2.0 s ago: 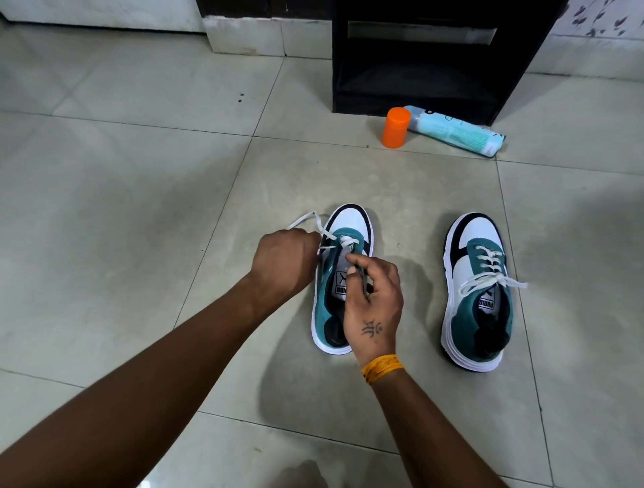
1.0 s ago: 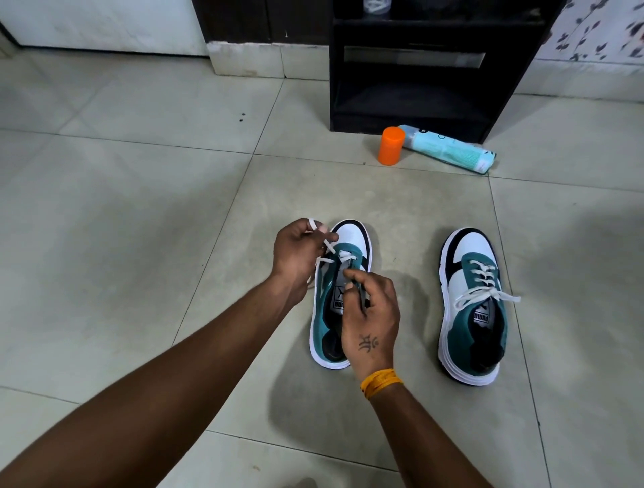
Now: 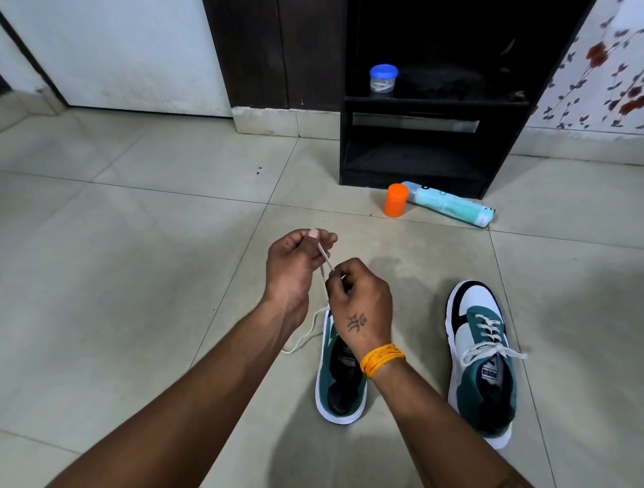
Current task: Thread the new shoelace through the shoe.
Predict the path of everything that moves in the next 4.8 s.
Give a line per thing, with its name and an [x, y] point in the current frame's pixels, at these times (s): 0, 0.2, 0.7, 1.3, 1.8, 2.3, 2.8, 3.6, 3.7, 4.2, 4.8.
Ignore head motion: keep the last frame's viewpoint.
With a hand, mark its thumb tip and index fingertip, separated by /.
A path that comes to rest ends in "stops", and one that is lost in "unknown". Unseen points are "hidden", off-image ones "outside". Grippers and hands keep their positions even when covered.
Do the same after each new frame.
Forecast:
white shoelace: [327, 262] [321, 255] [328, 250] [318, 261] [315, 261] [311, 288] [356, 304] [355, 309] stops
left hand: [316, 234]/[328, 237] [303, 222]/[313, 222] [325, 232]/[336, 233] [316, 239]/[326, 240] [314, 248]/[324, 248] [311, 258]/[317, 257] [355, 304]/[362, 306] [350, 314]/[358, 316] stops
right hand: [337, 275]/[334, 280] [335, 281]/[338, 288] [329, 251]/[328, 258] [320, 268]/[327, 283] [317, 267]/[319, 280] [326, 296]/[321, 300] [351, 334]/[361, 320] [361, 335]/[365, 319] [360, 336]/[366, 320] [377, 327]/[369, 322] [373, 324]/[368, 313]

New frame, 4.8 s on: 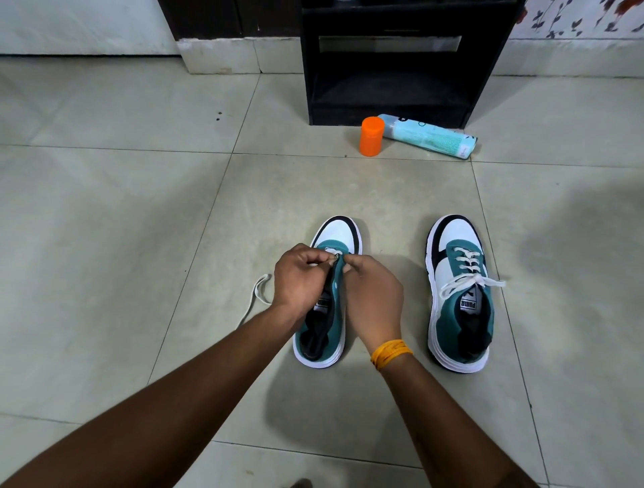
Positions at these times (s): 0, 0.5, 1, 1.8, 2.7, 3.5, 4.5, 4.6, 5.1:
white shoelace: [333, 256] [336, 258] [336, 253] [328, 254] [330, 254] [334, 257] [359, 253] [352, 247] [336, 233]
left hand: [328, 262]/[334, 261] [330, 265]/[338, 264] [331, 258]/[335, 257] [313, 280]/[305, 283] [316, 276]/[306, 284] [313, 274]/[304, 284] [348, 256]/[345, 258] [347, 249]/[342, 257] [341, 222]/[339, 234]
right hand: [350, 268]/[344, 258] [348, 273]/[345, 261] [346, 264]/[341, 262] [368, 263]/[372, 267] [361, 264]/[365, 270] [361, 270]/[367, 270] [362, 257]/[353, 250] [372, 249]/[365, 243] [343, 247]/[336, 253]

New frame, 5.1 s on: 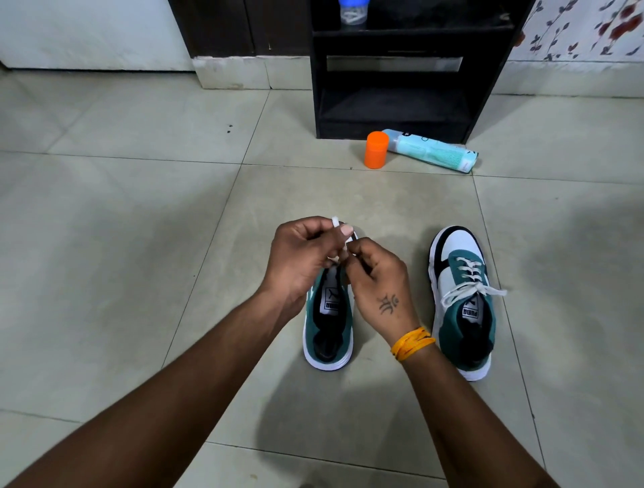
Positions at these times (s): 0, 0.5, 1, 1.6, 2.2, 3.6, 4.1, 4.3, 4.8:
white shoelace: [343, 239] [342, 234] [339, 235] [344, 254] [346, 260] [330, 263] stops
left hand: [348, 229]/[346, 241] [339, 224]/[342, 231] [337, 227]/[339, 232] [335, 256]/[336, 251] [337, 259]/[334, 259] [308, 267]/[319, 268] [314, 270]/[320, 267] [314, 268]/[319, 270] [287, 300]/[284, 309]
right hand: [349, 254]/[343, 259] [350, 239]/[351, 246] [343, 240]/[348, 253] [359, 256]/[358, 264] [346, 259]/[346, 260] [327, 271]/[323, 267] [333, 268]/[330, 267] [331, 269]/[328, 266] [336, 290]/[335, 273]

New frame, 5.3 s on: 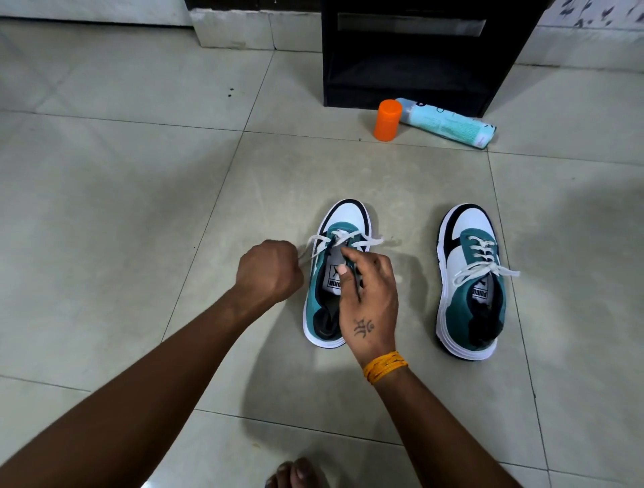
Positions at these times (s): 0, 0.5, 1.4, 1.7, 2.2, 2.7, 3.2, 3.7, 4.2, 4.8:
white shoelace: [335, 239] [338, 238] [327, 240] [326, 241] [323, 242] [328, 243] [326, 243] [309, 239] [313, 221] [299, 196]
left hand: [289, 268]/[287, 266] [316, 247]/[318, 234] [301, 256]/[297, 258] [312, 250]/[313, 243] [309, 243]/[311, 249] [319, 241]/[319, 241] [317, 239]/[315, 242] [302, 225]/[298, 240] [311, 198]/[312, 221] [292, 179]/[291, 206]
right hand: [346, 266]/[345, 247] [349, 268]/[347, 249] [350, 267]/[348, 248] [352, 268]/[349, 249] [351, 268]/[347, 250] [353, 269]/[349, 250] [352, 269]/[348, 250] [361, 266]/[357, 256] [326, 223]/[325, 214] [317, 205]/[317, 210]

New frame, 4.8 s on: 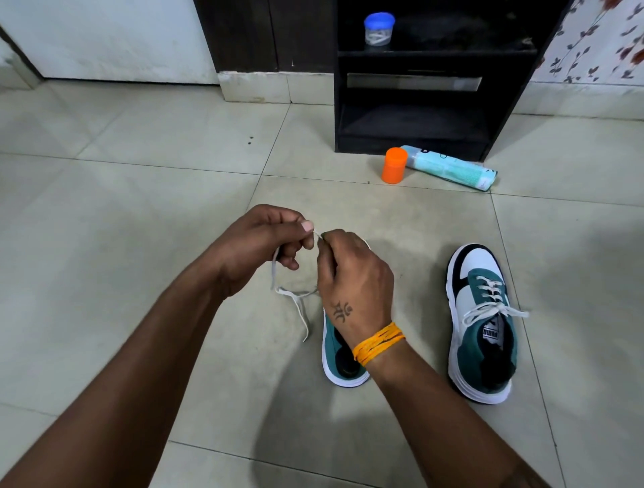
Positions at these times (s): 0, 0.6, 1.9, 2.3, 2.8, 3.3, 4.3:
white shoelace: [314, 239] [317, 240] [361, 286] [355, 278] [354, 277] [353, 279] [348, 282]
left hand: [308, 225]/[307, 249] [305, 228]/[307, 245] [356, 288]/[360, 288] [349, 292]/[346, 292] [349, 288]/[357, 283] [350, 290]/[355, 280] [339, 297]/[330, 305]
right hand: [331, 247]/[330, 252] [335, 255]/[333, 260] [365, 307]/[365, 296] [365, 306]/[365, 293] [375, 298]/[369, 286] [369, 286]/[370, 287] [371, 291]/[376, 291]

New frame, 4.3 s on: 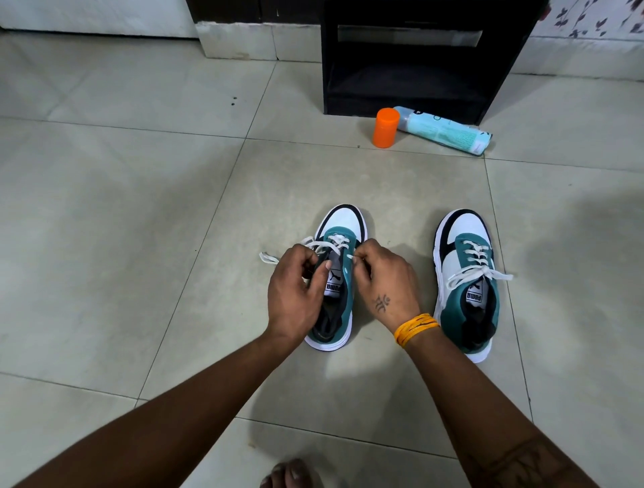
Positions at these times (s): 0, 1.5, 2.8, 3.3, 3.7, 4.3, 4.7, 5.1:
white shoelace: [333, 247] [336, 247] [359, 244] [345, 241] [344, 236] [347, 229] [346, 233] [345, 240]
left hand: [323, 262]/[314, 270] [322, 261]/[313, 268] [348, 245]/[351, 242] [339, 226]/[340, 228] [339, 226]/[343, 226] [338, 219]/[337, 223] [331, 228]/[341, 224] [329, 237]/[332, 231]
right hand: [357, 256]/[362, 256] [357, 261]/[358, 264] [364, 236]/[361, 236] [363, 242]/[357, 249] [348, 236]/[346, 237] [363, 235]/[362, 242] [355, 235]/[350, 237] [356, 246]/[352, 235]

